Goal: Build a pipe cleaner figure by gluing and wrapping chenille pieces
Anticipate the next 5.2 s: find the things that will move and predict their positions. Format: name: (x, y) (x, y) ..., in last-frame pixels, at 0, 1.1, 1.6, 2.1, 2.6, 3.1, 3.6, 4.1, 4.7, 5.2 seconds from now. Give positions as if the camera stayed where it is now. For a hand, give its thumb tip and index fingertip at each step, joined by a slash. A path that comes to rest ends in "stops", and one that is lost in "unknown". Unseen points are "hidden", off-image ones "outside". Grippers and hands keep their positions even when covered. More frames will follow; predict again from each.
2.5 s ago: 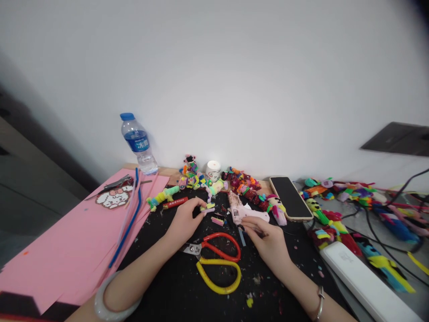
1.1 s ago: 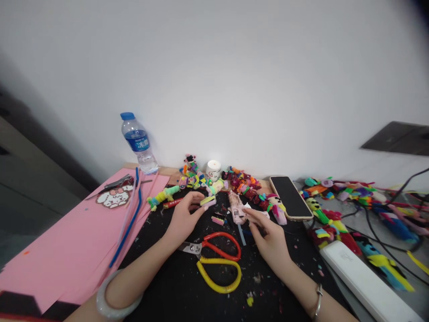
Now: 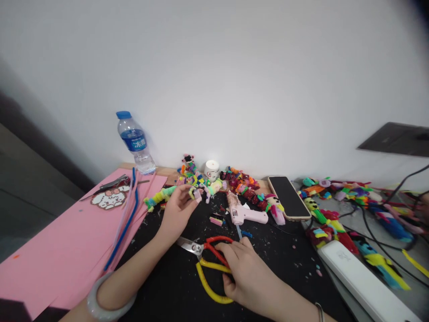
scissors with red and yellow handles: (208, 258) (247, 226) (248, 224) (247, 222) (240, 238) (238, 238) (239, 231) (238, 234) (241, 237) (241, 237)
small multicolored pipe cleaner figure: (196, 193) (199, 208) (205, 211) (193, 197) (204, 213) (203, 213) (206, 209) (209, 210) stops
short pink and yellow-green chenille piece: (216, 221) (216, 221) (219, 220) (205, 205) (193, 192) stops
left hand: (200, 198)/(194, 189) (213, 205)/(205, 212) (219, 215)/(213, 212) (199, 200)/(195, 198) (214, 213)/(209, 223) (212, 212)/(205, 227) (214, 210)/(210, 221) (213, 214)/(207, 230) (214, 215)/(211, 227) (214, 215)/(211, 228)
right hand: (230, 274)/(216, 255) (244, 233)/(251, 231) (248, 230)/(250, 220) (249, 231)/(249, 220) (244, 247)/(245, 242) (242, 247)/(241, 239) (242, 245)/(244, 232) (243, 244)/(240, 234) (242, 244)/(246, 244) (242, 244)/(248, 247)

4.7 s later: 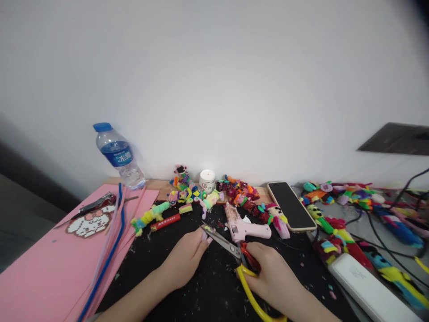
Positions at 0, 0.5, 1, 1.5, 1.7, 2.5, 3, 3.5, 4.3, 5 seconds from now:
right hand: (244, 267)/(249, 267) (244, 267)/(251, 271) (242, 277)/(248, 263) (242, 271)/(253, 271) (241, 271)/(253, 274) (243, 269)/(246, 256) (240, 271)/(245, 261) (245, 264)/(251, 263) (239, 276)/(244, 260) (240, 273)/(250, 274)

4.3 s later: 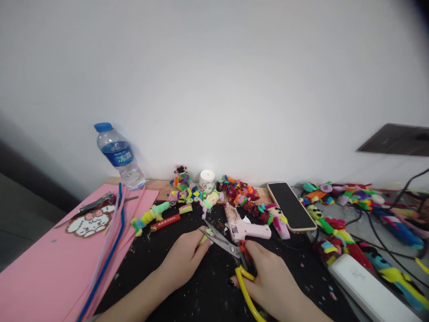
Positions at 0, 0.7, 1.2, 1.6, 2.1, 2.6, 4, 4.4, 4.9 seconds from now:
left hand: (209, 238)/(207, 249) (210, 238)/(210, 248) (208, 240)/(209, 250) (211, 241)/(214, 244) (209, 236)/(211, 242) (210, 233)/(209, 233) (210, 239)/(209, 243) (209, 235)/(210, 246) (212, 242)/(211, 254)
right hand: (239, 276)/(244, 260) (240, 274)/(250, 275) (239, 278)/(243, 261) (239, 273)/(249, 274) (247, 268)/(248, 255) (243, 268)/(245, 252) (243, 269)/(252, 265) (244, 273)/(247, 255) (243, 272)/(251, 267)

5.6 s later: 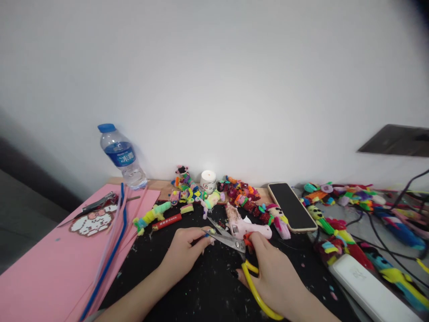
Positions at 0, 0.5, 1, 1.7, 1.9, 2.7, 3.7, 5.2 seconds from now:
small multicolored pipe cleaner figure: (210, 234) (210, 236) (211, 236) (209, 236) (209, 236) (210, 231) (212, 234) (209, 225)
left hand: (211, 237)/(209, 249) (210, 240)/(212, 251) (214, 238)/(213, 251) (209, 238)/(208, 256) (210, 239)/(209, 255) (213, 233)/(213, 241) (216, 236)/(215, 239) (209, 225)/(211, 219)
right hand: (247, 270)/(249, 252) (240, 273)/(247, 259) (241, 271)/(251, 268) (241, 272)/(246, 259) (241, 271)/(247, 260) (248, 262)/(252, 255) (243, 264)/(247, 254) (248, 260)/(251, 254)

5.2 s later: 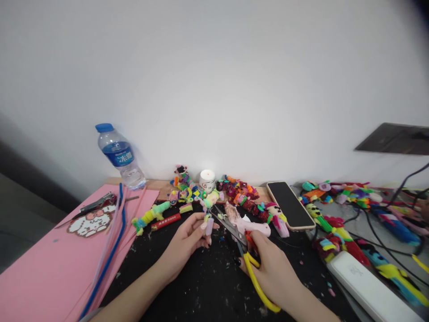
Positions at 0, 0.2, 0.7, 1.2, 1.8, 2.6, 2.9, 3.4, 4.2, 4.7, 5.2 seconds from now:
small multicolored pipe cleaner figure: (208, 224) (206, 222) (207, 226) (209, 228) (209, 231) (208, 228) (210, 231) (211, 232) stops
left hand: (208, 224)/(210, 218) (205, 221)/(208, 215) (209, 223)/(211, 224) (211, 226)/(212, 228) (213, 229)/(212, 233) (212, 228)/(209, 232) (215, 233)/(211, 234) (217, 234)/(211, 236) (215, 232)/(212, 237) (217, 239)/(213, 240) (217, 234)/(213, 238)
right hand: (247, 259)/(251, 252) (248, 258)/(252, 252) (247, 261)/(250, 251) (244, 264)/(247, 253) (243, 266)/(246, 258) (246, 264)/(249, 253) (242, 268)/(244, 254) (242, 267)/(243, 254) (247, 263)/(250, 252) (243, 268)/(247, 258) (243, 264)/(252, 263)

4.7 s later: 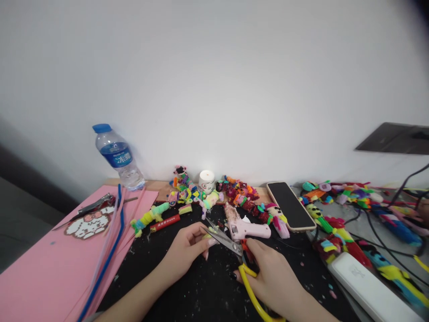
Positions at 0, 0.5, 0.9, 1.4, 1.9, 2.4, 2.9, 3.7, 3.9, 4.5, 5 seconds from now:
right hand: (244, 269)/(247, 259) (243, 265)/(252, 264) (244, 266)/(247, 254) (240, 269)/(251, 266) (247, 265)/(249, 251) (243, 269)/(246, 260) (242, 266)/(252, 267) (242, 269)/(248, 260) (241, 266)/(251, 266) (243, 272)/(244, 253) (242, 268)/(249, 265)

